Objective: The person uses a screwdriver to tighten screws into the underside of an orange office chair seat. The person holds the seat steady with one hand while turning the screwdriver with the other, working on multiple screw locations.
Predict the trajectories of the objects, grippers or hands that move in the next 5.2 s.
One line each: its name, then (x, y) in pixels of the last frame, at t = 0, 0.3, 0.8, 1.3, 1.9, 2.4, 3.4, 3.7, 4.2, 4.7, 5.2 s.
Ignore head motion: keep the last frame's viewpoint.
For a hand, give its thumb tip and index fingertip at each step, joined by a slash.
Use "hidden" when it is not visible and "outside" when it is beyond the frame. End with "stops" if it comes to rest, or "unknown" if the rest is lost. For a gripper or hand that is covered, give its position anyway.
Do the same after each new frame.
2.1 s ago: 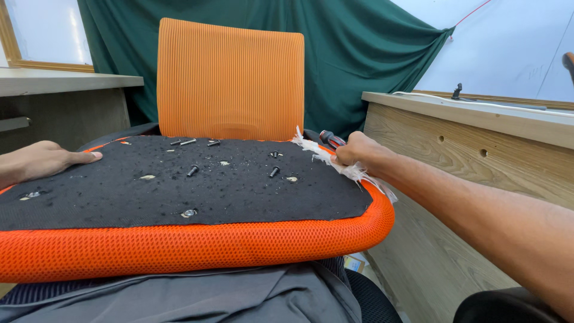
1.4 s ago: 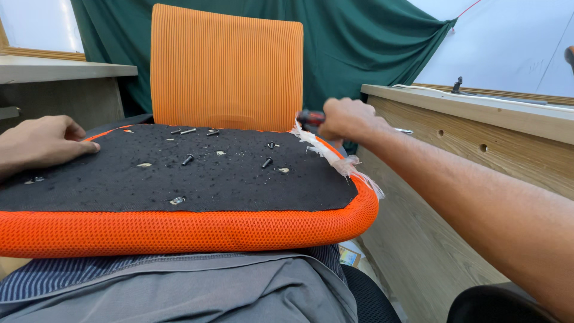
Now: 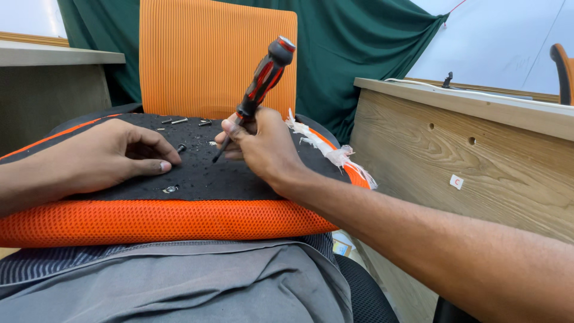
red and black screwdriver: (250, 104) (225, 106) (208, 107) (200, 101) (193, 97) (169, 93) (166, 93) (164, 92) (172, 93) (174, 92) (178, 93)
left hand: (171, 169)/(178, 163) (167, 169)/(177, 168) (165, 186)/(176, 180) (164, 186)/(164, 181) (174, 187)/(168, 187) (171, 162)/(184, 161) (173, 142)/(179, 148) (173, 142)/(175, 149) (163, 145)/(174, 142) (173, 152)/(186, 145) (176, 156)/(187, 151)
right hand: (224, 122)/(227, 128) (204, 125)/(212, 129) (183, 130)/(194, 129) (175, 128)/(189, 128) (170, 96)/(182, 108) (150, 96)/(153, 112) (160, 88)/(155, 79) (157, 87)/(154, 74) (169, 71)/(162, 77) (174, 68)/(161, 74) (184, 73)/(171, 74)

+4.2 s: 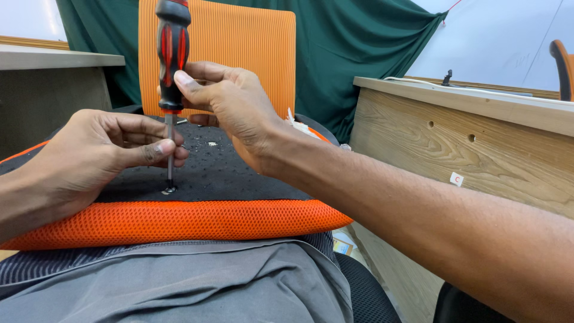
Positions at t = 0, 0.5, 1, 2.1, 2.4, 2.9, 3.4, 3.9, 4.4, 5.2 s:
red and black screwdriver: (171, 93) (173, 92) (177, 93) (187, 94) (202, 96) (210, 100) (215, 104) (222, 111) (223, 117) (229, 123)
left hand: (164, 145)/(175, 143) (173, 153)/(186, 145) (176, 156)/(188, 152) (180, 192)/(168, 190) (180, 195)/(168, 192) (178, 196)/(164, 193) stops
right hand: (168, 71)/(161, 77) (173, 68)/(161, 75) (183, 73)/(170, 75) (173, 55)/(188, 51) (196, 29)/(214, 71) (192, 41)/(209, 57) (210, 43)/(221, 59) (226, 59)/(240, 74) (231, 68)/(253, 84) (241, 73)/(252, 95)

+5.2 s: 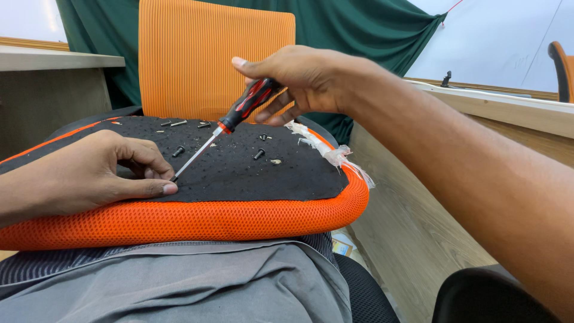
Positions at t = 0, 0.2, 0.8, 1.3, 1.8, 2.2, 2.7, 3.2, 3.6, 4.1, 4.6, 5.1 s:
red and black screwdriver: (229, 123) (224, 118) (213, 104) (216, 107) (221, 112) (219, 111) (219, 109) (219, 111) (210, 104) (198, 101) (175, 91) (182, 92)
black screw: (173, 179) (173, 180) (172, 180) (171, 181) (172, 182) (173, 181) (172, 181) (172, 182) (172, 181) (169, 191) (169, 188) (170, 187)
left hand: (175, 195)/(167, 191) (174, 196)/(166, 191) (174, 195)/(166, 191) (174, 196)/(166, 192) (175, 196)/(167, 192) (175, 196)/(167, 193) (176, 196)/(166, 192) (174, 196)/(167, 191) (174, 193)/(166, 189) (175, 189)/(170, 189) (164, 152)/(180, 152) (167, 149)/(184, 146)
right hand: (241, 74)/(252, 96) (233, 71)/(241, 83) (208, 46)/(231, 55) (219, 59)/(236, 74) (226, 63)/(242, 88) (223, 61)/(234, 77) (220, 60)/(240, 83) (220, 61)/(235, 70) (199, 52)/(226, 55) (177, 31)/(212, 38) (173, 58)/(167, 69) (165, 66)/(168, 94)

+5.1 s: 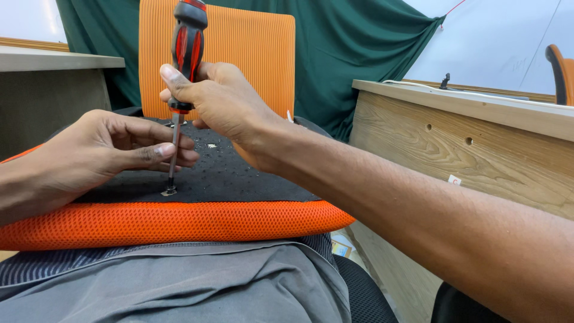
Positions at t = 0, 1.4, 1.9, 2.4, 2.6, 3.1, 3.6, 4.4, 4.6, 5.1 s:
left hand: (167, 150)/(185, 147) (173, 140)/(187, 157) (175, 141)/(184, 158) (176, 142)/(185, 160) (177, 147)/(184, 165) (179, 154)/(187, 162) (175, 160)/(187, 163) (173, 162)/(189, 159) (172, 161)/(187, 158) (174, 166)/(187, 161)
right hand: (165, 67)/(168, 95) (193, 59)/(182, 53) (188, 61)/(186, 63) (187, 60)/(187, 62) (186, 58)/(179, 51) (180, 61)/(180, 50) (187, 67)/(185, 66) (180, 61)/(176, 59) (183, 68)/(185, 65) (179, 67)/(181, 61)

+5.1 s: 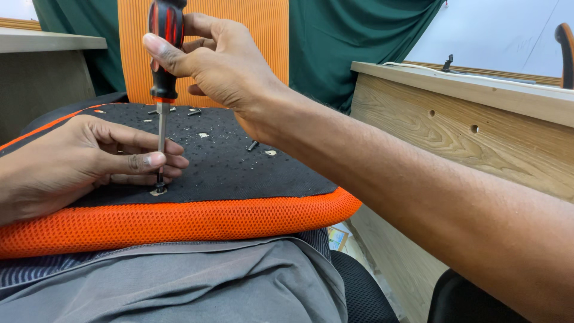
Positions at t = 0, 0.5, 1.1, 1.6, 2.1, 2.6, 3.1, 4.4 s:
left hand: (158, 157)/(173, 152) (156, 150)/(171, 152) (145, 124)/(171, 153) (145, 117)/(172, 152) (150, 122)/(173, 153) (153, 129)/(172, 155) (148, 152)/(170, 154) (143, 158)/(171, 147)
right hand: (157, 48)/(160, 42) (157, 48)/(155, 33) (159, 42)/(159, 39) (164, 53)/(169, 37) (165, 50)/(176, 45) (162, 54)/(165, 38) (160, 48)/(164, 26) (166, 42)/(167, 53)

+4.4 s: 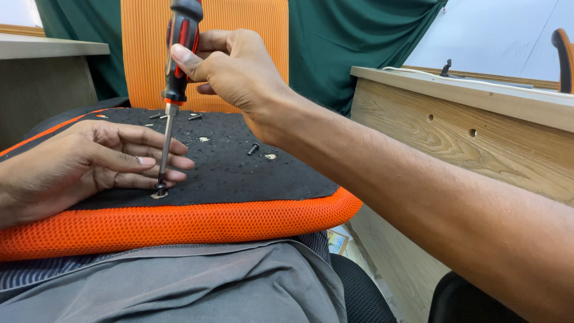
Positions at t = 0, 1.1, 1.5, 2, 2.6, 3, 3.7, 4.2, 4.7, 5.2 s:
left hand: (146, 161)/(174, 149) (157, 147)/(172, 157) (150, 124)/(173, 153) (122, 81)/(174, 151) (121, 83)/(173, 152) (121, 86)/(174, 153) (130, 89)/(175, 153) (129, 90)/(173, 152) (134, 98)/(174, 156) (138, 102)/(175, 158)
right hand: (169, 47)/(170, 58) (160, 62)/(167, 52) (156, 54)/(164, 47) (169, 57)/(176, 44) (166, 52)/(164, 44) (168, 49)/(168, 34) (162, 55)/(173, 44) (164, 51)/(169, 46) (163, 52)/(165, 34) (152, 56)/(169, 45)

